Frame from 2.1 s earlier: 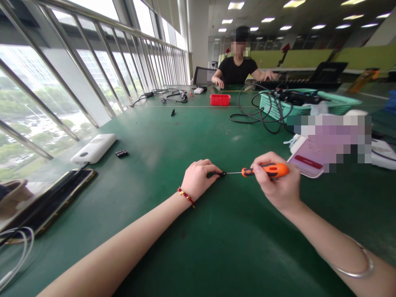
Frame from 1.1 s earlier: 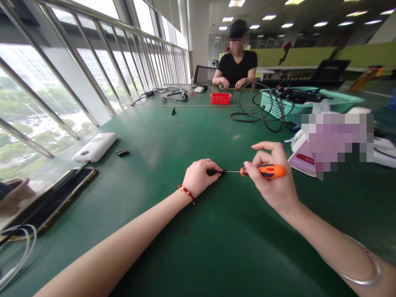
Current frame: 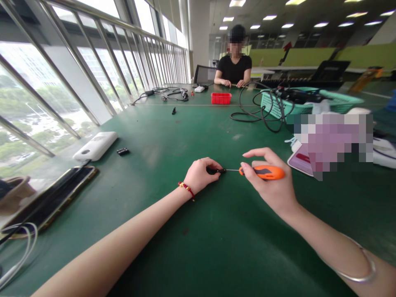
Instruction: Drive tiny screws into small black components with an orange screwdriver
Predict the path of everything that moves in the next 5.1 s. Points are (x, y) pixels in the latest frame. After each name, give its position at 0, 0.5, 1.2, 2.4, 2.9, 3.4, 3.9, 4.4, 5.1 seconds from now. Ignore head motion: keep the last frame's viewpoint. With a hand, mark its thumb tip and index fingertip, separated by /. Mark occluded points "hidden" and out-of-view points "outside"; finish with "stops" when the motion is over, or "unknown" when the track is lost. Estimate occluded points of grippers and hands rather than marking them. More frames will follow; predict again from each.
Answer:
orange and black screwdriver: (259, 172) (258, 171) (252, 159) (259, 173) (258, 172) (252, 181) (251, 178) (252, 176) (248, 170)
right hand: (242, 167)/(247, 160) (242, 167)/(246, 158) (244, 167)/(258, 141) (242, 169)/(245, 158) (243, 168)/(246, 157) (242, 175)/(246, 182) (238, 174)/(243, 179) (237, 173)/(241, 161) (237, 174)/(249, 150)

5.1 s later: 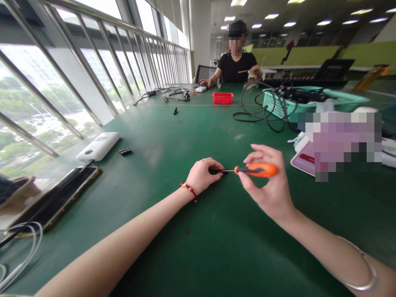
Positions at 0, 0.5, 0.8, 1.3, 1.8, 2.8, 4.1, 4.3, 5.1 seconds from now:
orange and black screwdriver: (251, 170) (252, 167) (251, 182) (248, 184) (248, 183) (245, 175) (238, 168) (237, 171) (236, 173)
right hand: (240, 175)/(252, 150) (242, 172)/(254, 150) (238, 177)/(240, 163) (235, 180)/(238, 166) (237, 182)/(240, 165) (238, 182)/(249, 153) (229, 177)/(228, 169) (229, 177)/(229, 174) (231, 178)/(228, 174)

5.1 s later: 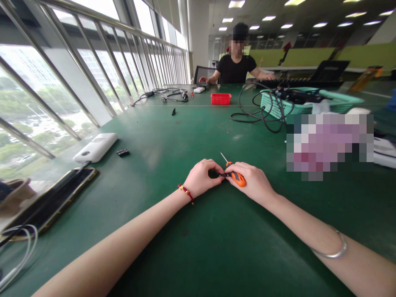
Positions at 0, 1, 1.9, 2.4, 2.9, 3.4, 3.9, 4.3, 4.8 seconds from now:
orange and black screwdriver: (234, 173) (247, 161) (245, 163) (244, 165) (243, 165) (242, 165) (240, 168) (238, 168) (274, 165)
small black plastic component: (225, 175) (224, 178) (197, 166) (130, 172) (128, 169) (129, 171) (156, 169) (228, 179) (220, 175)
left hand: (222, 178)/(223, 176) (222, 180)/(222, 180) (197, 171)/(195, 170) (135, 179)/(128, 177) (128, 171)/(123, 171) (129, 172)/(124, 172) (165, 173)/(160, 173) (225, 181)/(223, 180) (217, 178)/(218, 176)
right hand: (229, 178)/(226, 175) (239, 165)/(236, 162) (239, 166)/(235, 164) (237, 169)/(233, 167) (237, 169)/(233, 168) (236, 170)/(232, 168) (234, 171)/(230, 169) (235, 173)/(230, 170) (264, 155)/(271, 166)

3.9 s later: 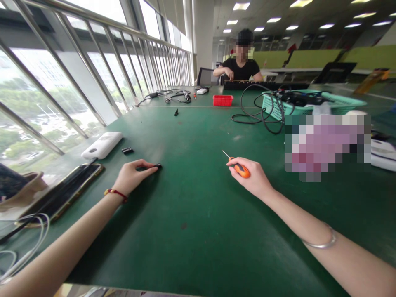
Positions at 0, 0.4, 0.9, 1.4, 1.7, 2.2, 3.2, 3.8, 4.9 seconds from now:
orange and black screwdriver: (238, 167) (236, 167) (268, 164) (263, 168) (261, 169) (261, 169) (256, 165) (253, 173) (248, 185)
small black plastic component: (158, 167) (226, 177) (219, 173) stops
left hand: (166, 170)/(161, 170) (223, 179)/(221, 179) (216, 176)/(217, 174) (218, 177)/(218, 176) stops
right hand: (232, 170)/(228, 168) (233, 171)/(228, 168) (259, 154)/(266, 164) (255, 159)/(260, 170) (253, 160)/(259, 172) (253, 161)/(258, 171) (252, 161)/(254, 165) (250, 165)/(252, 173) (233, 182)/(237, 164)

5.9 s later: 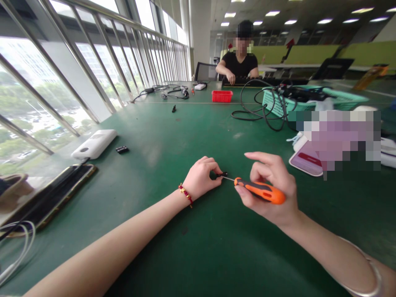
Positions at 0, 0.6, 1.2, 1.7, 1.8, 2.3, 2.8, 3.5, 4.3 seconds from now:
orange and black screwdriver: (255, 188) (254, 189) (254, 188) (253, 189) (254, 188) (255, 187) (256, 186) (255, 185) (249, 180)
right hand: (237, 186)/(245, 160) (239, 189)/(242, 172) (238, 187)/(238, 171) (236, 187)/(242, 166) (239, 185)/(238, 174) (239, 185)/(241, 172) (240, 183)/(244, 166) (241, 182)/(242, 168) (239, 183)/(255, 147)

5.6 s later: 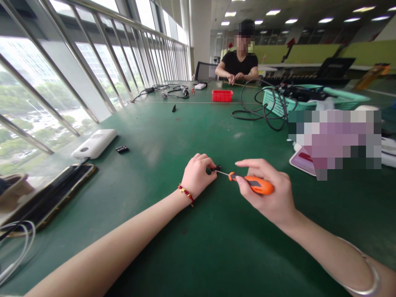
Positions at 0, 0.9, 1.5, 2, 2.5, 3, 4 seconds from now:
orange and black screwdriver: (247, 181) (257, 173) (256, 166) (256, 167) (254, 163) (251, 164) (257, 173)
right hand: (238, 182)/(239, 166) (251, 167)/(252, 174) (245, 168)/(257, 146) (245, 167)/(256, 146) (244, 172)/(261, 143) (244, 172)/(257, 148) (247, 169)/(254, 154)

